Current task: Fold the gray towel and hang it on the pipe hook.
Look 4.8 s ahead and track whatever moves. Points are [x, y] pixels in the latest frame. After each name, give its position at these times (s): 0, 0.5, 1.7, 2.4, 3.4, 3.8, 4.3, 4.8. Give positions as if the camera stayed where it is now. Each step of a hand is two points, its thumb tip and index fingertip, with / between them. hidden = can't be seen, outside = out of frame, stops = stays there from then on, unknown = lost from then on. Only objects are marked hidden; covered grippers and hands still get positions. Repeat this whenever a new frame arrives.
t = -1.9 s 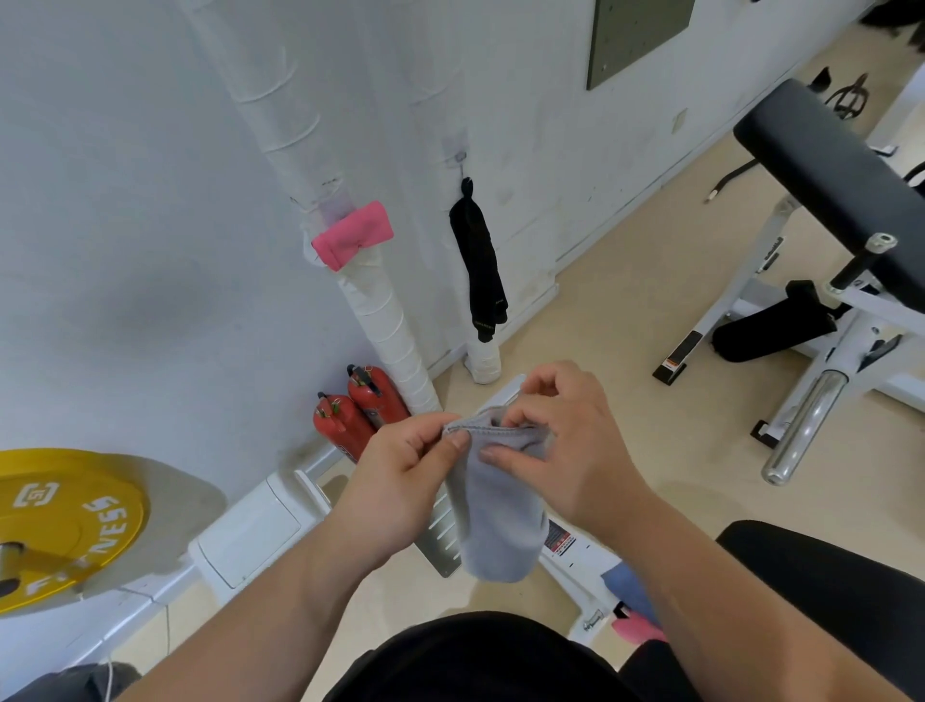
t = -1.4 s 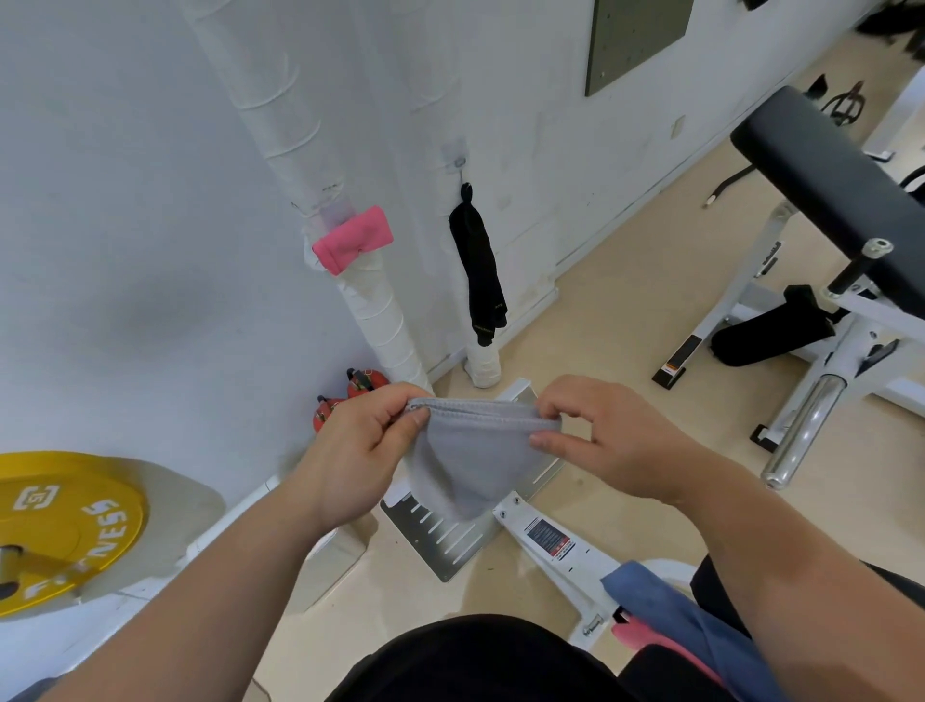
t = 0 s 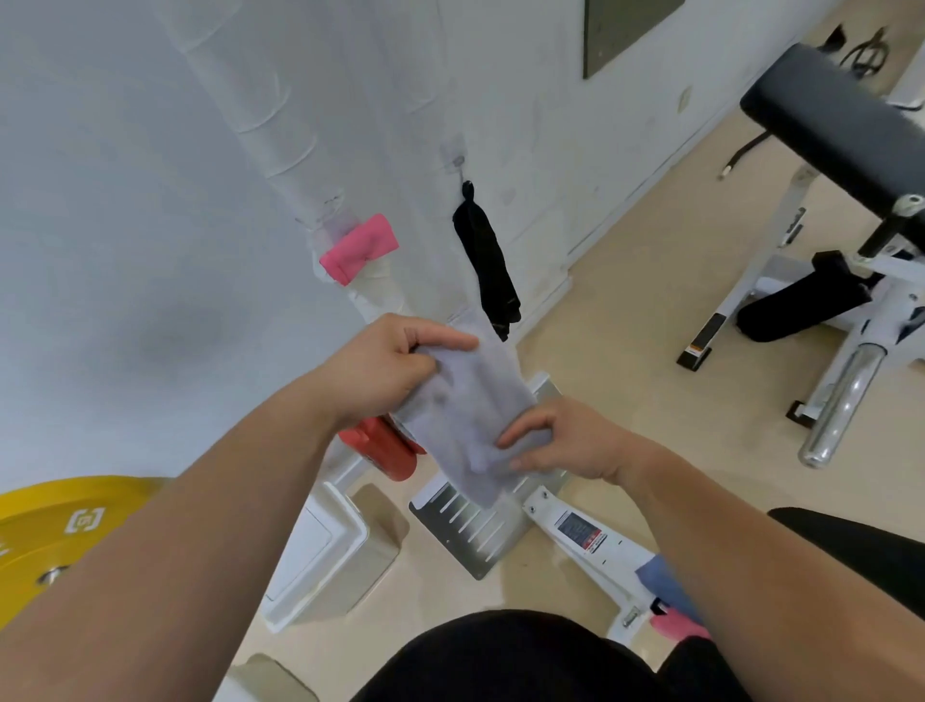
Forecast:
gray towel: [470, 410] [470, 453] [503, 471] [446, 432] [238, 231] [211, 104] [196, 4] outside
left hand: [421, 367]/[479, 344] [357, 422]/[395, 382] [472, 473]/[501, 406] [415, 418]/[433, 343] [217, 264]/[212, 209] [185, 136]/[167, 80] [164, 11]/outside outside
right hand: [510, 468]/[500, 446] [580, 480]/[554, 458] [519, 458]/[501, 408] [448, 389]/[449, 314] [222, 247]/[236, 196] [220, 131]/[201, 69] outside outside

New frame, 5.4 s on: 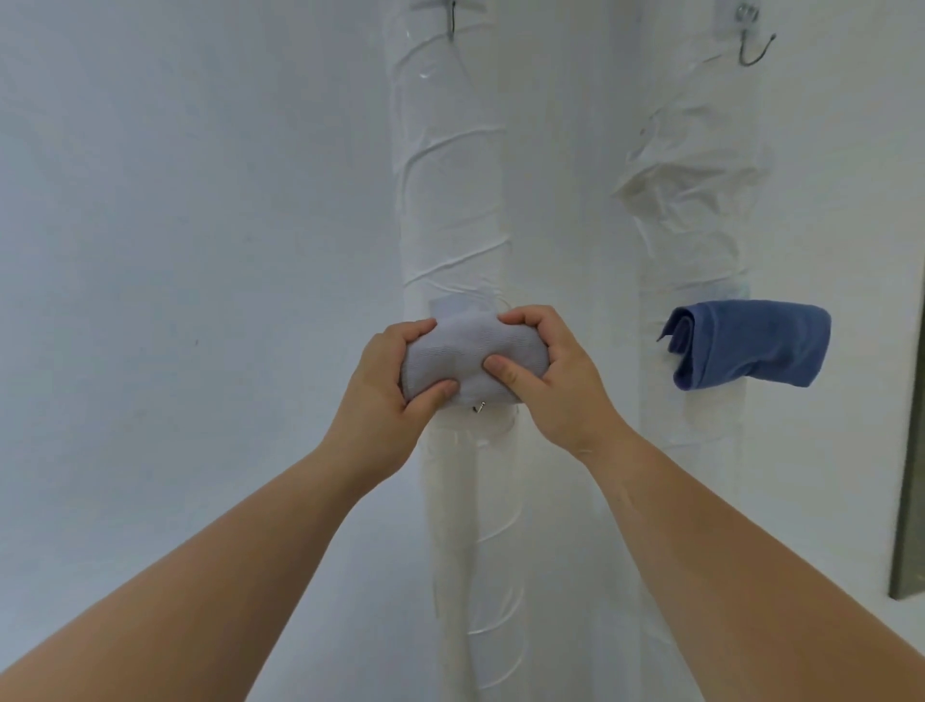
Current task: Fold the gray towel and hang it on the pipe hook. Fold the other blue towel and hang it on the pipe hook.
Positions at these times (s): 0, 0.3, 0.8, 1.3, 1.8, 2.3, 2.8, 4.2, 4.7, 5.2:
gray towel: [471, 359] [475, 380] [476, 366] [479, 355] [482, 360] [475, 377] [475, 377] hidden hidden hidden
left hand: [447, 381]/[429, 324] [451, 404]/[434, 352] [453, 375]/[454, 320] [472, 381]/[452, 315] [469, 394]/[451, 318] [392, 437]/[363, 337] outside unknown
right hand: [489, 358]/[502, 321] [494, 385]/[509, 353] [498, 374]/[497, 309] [486, 371]/[496, 306] [505, 391]/[520, 321] [505, 439]/[545, 346] outside unknown

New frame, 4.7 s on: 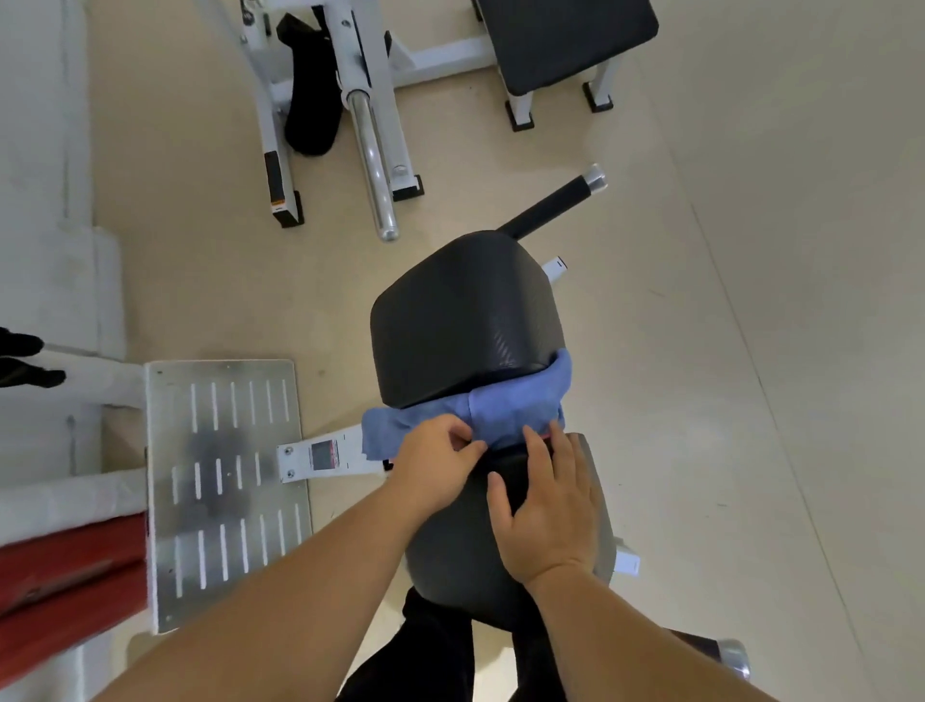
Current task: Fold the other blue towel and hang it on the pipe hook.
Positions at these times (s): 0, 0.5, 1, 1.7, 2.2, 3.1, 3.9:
blue towel: [484, 410] [505, 430] outside hidden outside outside outside
left hand: [480, 440]/[475, 438] [485, 445]/[485, 454] [518, 619]/[558, 652] unknown
right hand: [497, 471]/[529, 425] [493, 468]/[530, 421] [548, 550]/[490, 492] unknown

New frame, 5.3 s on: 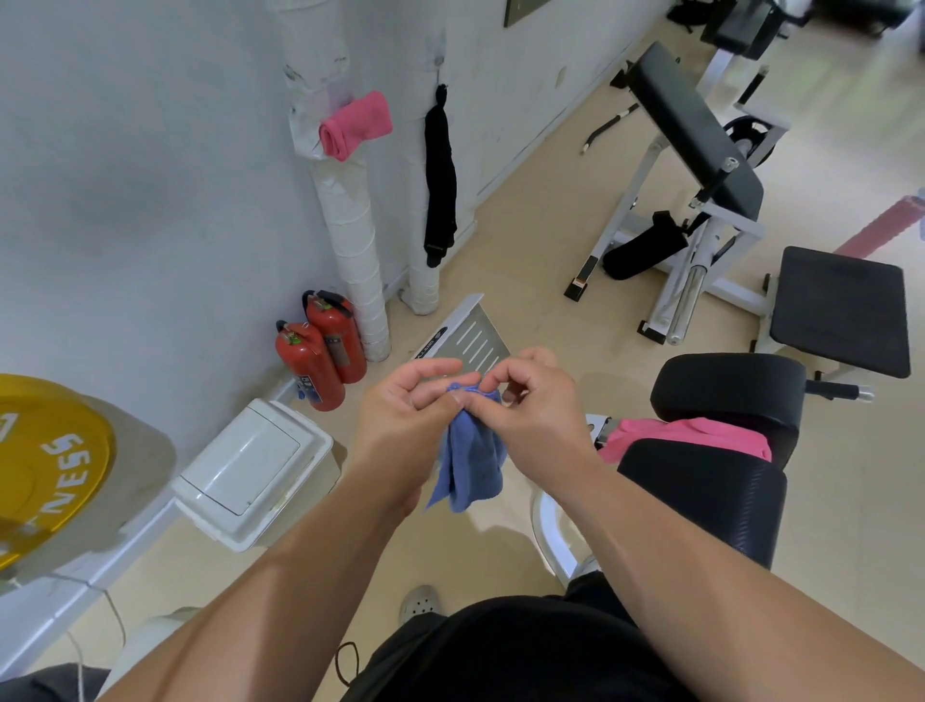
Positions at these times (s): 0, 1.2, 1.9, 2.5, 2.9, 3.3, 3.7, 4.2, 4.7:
blue towel: [470, 456] [467, 405] [482, 402] [473, 432] [469, 430] [470, 434] [446, 404] [468, 385] [504, 379]
left hand: [462, 397]/[462, 371] [336, 371]/[360, 360] [371, 396]/[375, 403] [460, 404]/[483, 386] [456, 400]/[491, 391] [465, 396]/[482, 391] [426, 364]/[451, 363] [397, 342]/[423, 345] [423, 351]/[461, 332]
right hand: [465, 394]/[484, 398] [586, 381]/[605, 379] [595, 360]/[604, 373] [479, 392]/[482, 392] [471, 395]/[460, 386] [484, 395]/[459, 382] [489, 391]/[495, 384] [502, 378]/[549, 366] [530, 313]/[545, 292]

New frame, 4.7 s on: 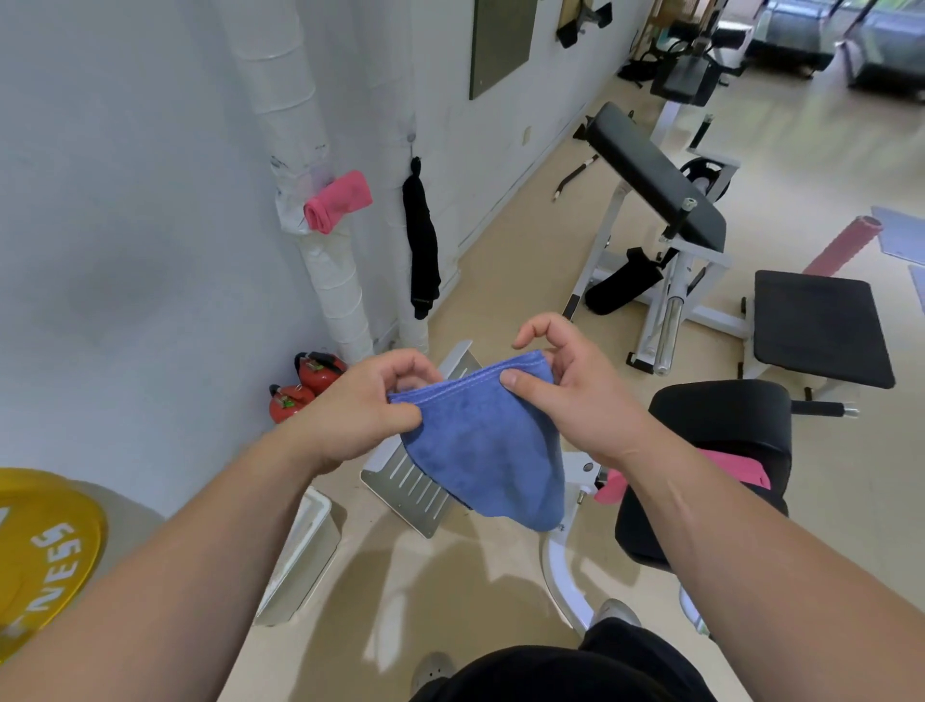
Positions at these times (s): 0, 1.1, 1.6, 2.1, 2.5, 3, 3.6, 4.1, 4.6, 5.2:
blue towel: [488, 439] [443, 397] [448, 451] [485, 471] [485, 449] [475, 464] [489, 434] [500, 444] [514, 441] [490, 442]
left hand: [410, 417]/[444, 397] [383, 340]/[434, 312] [343, 408]/[367, 366] [414, 463]/[424, 407] [499, 463]/[515, 420] [443, 462]/[490, 429] [496, 466]/[461, 428] [433, 447]/[442, 454] [427, 451]/[415, 445] [450, 434]/[420, 379]
right hand: [506, 373]/[518, 354] [479, 453]/[469, 436] [549, 490]/[522, 478] [548, 445]/[530, 419] [494, 424]/[488, 396] [484, 445]/[494, 359] [512, 384]/[507, 379] [526, 388]/[514, 386] [541, 385]/[530, 386] [528, 427]/[520, 390]

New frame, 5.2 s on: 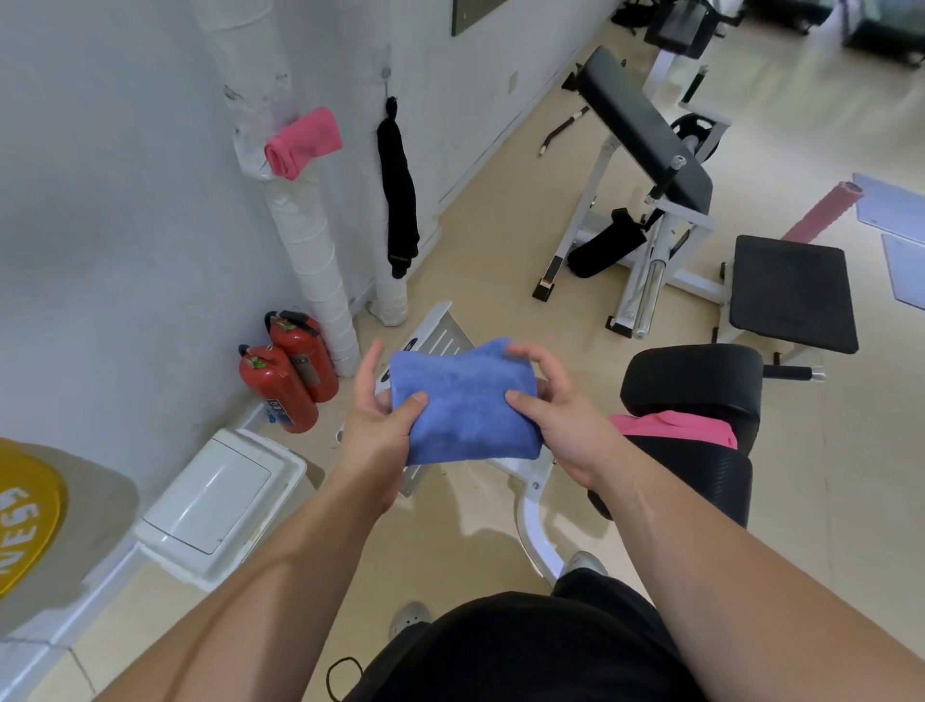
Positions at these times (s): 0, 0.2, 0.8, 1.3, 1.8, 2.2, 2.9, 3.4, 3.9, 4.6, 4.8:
blue towel: [465, 405] [467, 389] [396, 329] [341, 26] outside outside outside outside outside outside outside
left hand: [424, 397]/[392, 338] [444, 410]/[448, 369] [366, 340]/[358, 326] [289, 21]/outside outside outside outside outside outside outside outside
right hand: [506, 391]/[498, 351] [507, 379]/[489, 361] [431, 333]/[436, 309] [379, 12]/outside outside outside outside outside outside outside outside

